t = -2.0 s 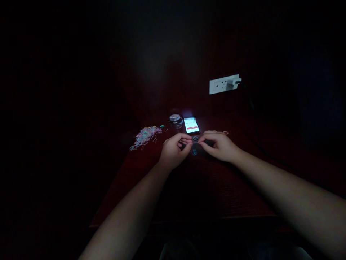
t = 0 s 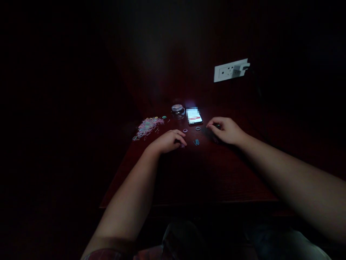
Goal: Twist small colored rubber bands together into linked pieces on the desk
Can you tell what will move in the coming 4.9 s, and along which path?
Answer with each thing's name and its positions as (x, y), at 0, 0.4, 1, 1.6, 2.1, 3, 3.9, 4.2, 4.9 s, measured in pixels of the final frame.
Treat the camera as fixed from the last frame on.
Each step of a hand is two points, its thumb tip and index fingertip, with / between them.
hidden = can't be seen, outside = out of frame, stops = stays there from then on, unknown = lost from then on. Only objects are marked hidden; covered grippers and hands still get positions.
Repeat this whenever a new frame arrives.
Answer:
left hand: (179, 145)/(186, 146) (179, 145)/(186, 146) (177, 144)/(185, 145) (179, 146)/(184, 147) (179, 144)/(186, 144) (161, 134)/(160, 131) (196, 132)/(195, 131) stops
right hand: (208, 126)/(207, 129) (209, 126)/(207, 128) (208, 126)/(207, 128) (208, 126)/(207, 128) (207, 127)/(207, 130) (207, 127)/(207, 130) (200, 135)/(199, 131) (201, 133)/(200, 134) (203, 132)/(201, 134)

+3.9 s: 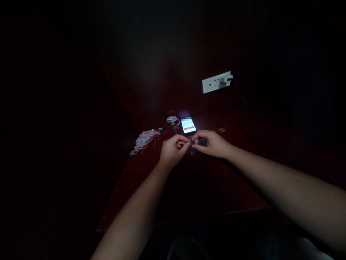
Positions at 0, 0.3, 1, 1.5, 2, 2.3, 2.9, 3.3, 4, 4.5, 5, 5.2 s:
yellow-green rubber band piece: (191, 142) (191, 143) (191, 143) (192, 143) (191, 144) (192, 144) (192, 144) (192, 145) (192, 145) (185, 144) (161, 151) (161, 155)
left hand: (190, 144)/(188, 142) (190, 144)/(188, 143) (189, 145)/(187, 142) (189, 145)/(188, 142) (188, 144)/(187, 143) (188, 145)/(187, 144) (187, 145)/(187, 141) (188, 146)/(188, 141) (187, 147)/(187, 143) (182, 145)/(182, 141) (157, 154)/(156, 151) (158, 158)/(157, 155)
right hand: (193, 146)/(192, 143) (194, 144)/(193, 145) (196, 143)/(195, 144) (196, 143)/(195, 145) (196, 143)/(196, 146) (196, 143)/(196, 146) (197, 143)/(196, 145) (196, 144)/(195, 146) (196, 144)/(196, 147) (199, 142)/(199, 144) (201, 138)/(201, 139) (202, 136)/(202, 137)

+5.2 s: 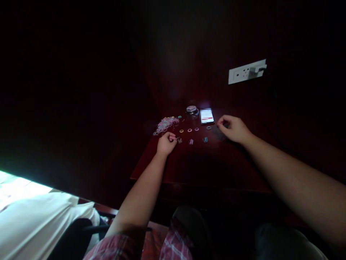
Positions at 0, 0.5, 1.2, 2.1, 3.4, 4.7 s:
left hand: (176, 140)/(175, 138) (182, 140)/(179, 138) (182, 138)/(180, 137) (180, 139)/(180, 137) (170, 135)/(171, 130) (182, 123)/(184, 122)
right hand: (219, 126)/(219, 127) (219, 125)/(219, 126) (230, 125)/(229, 126) (229, 128)/(230, 129) (226, 128)/(228, 129) (226, 127)/(228, 129)

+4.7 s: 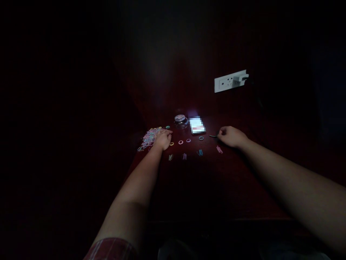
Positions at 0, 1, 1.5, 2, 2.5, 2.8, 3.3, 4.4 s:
purple rubber band piece: hidden hidden hidden hidden (168, 135) (167, 131) (191, 139) (199, 141)
left hand: (170, 135)/(173, 133) (170, 134)/(171, 132) (169, 133)/(170, 133) (166, 132)/(166, 131) (166, 138)/(170, 135) (166, 133)/(167, 132) (192, 141)/(190, 137) (195, 142)/(195, 137)
right hand: (218, 136)/(220, 138) (218, 137)/(220, 138) (218, 136)/(219, 138) (218, 137)/(219, 138) (218, 137)/(219, 138) (218, 136)/(219, 138) (201, 144)/(197, 137) (203, 143)/(201, 144)

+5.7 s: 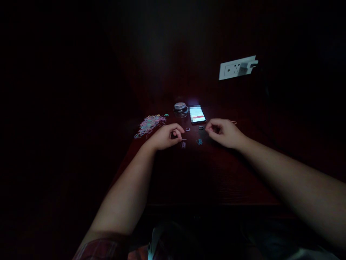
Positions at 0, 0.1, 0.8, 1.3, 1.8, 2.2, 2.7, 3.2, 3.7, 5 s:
left hand: (181, 140)/(184, 135) (180, 141)/(183, 136) (181, 141)/(184, 139) (178, 141)/(185, 139) (179, 146)/(189, 144) (183, 145)/(186, 146) (182, 144)/(187, 145) (177, 144)/(188, 145) (177, 141)/(187, 139) (180, 145)/(189, 145)

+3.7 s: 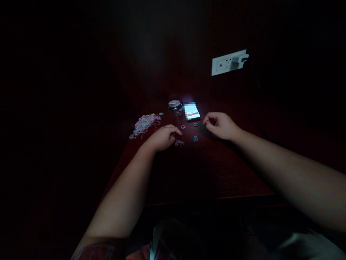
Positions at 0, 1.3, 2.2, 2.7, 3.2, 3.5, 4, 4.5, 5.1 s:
left hand: (173, 139)/(183, 136) (176, 142)/(185, 142) (181, 136)/(181, 138) (182, 142)/(184, 143) (179, 140)/(182, 142) (167, 137)/(182, 137) (176, 142)/(181, 145) (175, 143)/(183, 144) (172, 141)/(184, 141)
right hand: (206, 124)/(204, 126) (206, 125)/(204, 127) (205, 125)/(203, 126) (205, 125)/(203, 126) (205, 125)/(203, 126) (205, 125)/(203, 126) (205, 123)/(204, 125) (207, 120)/(206, 121) (212, 127)/(213, 128)

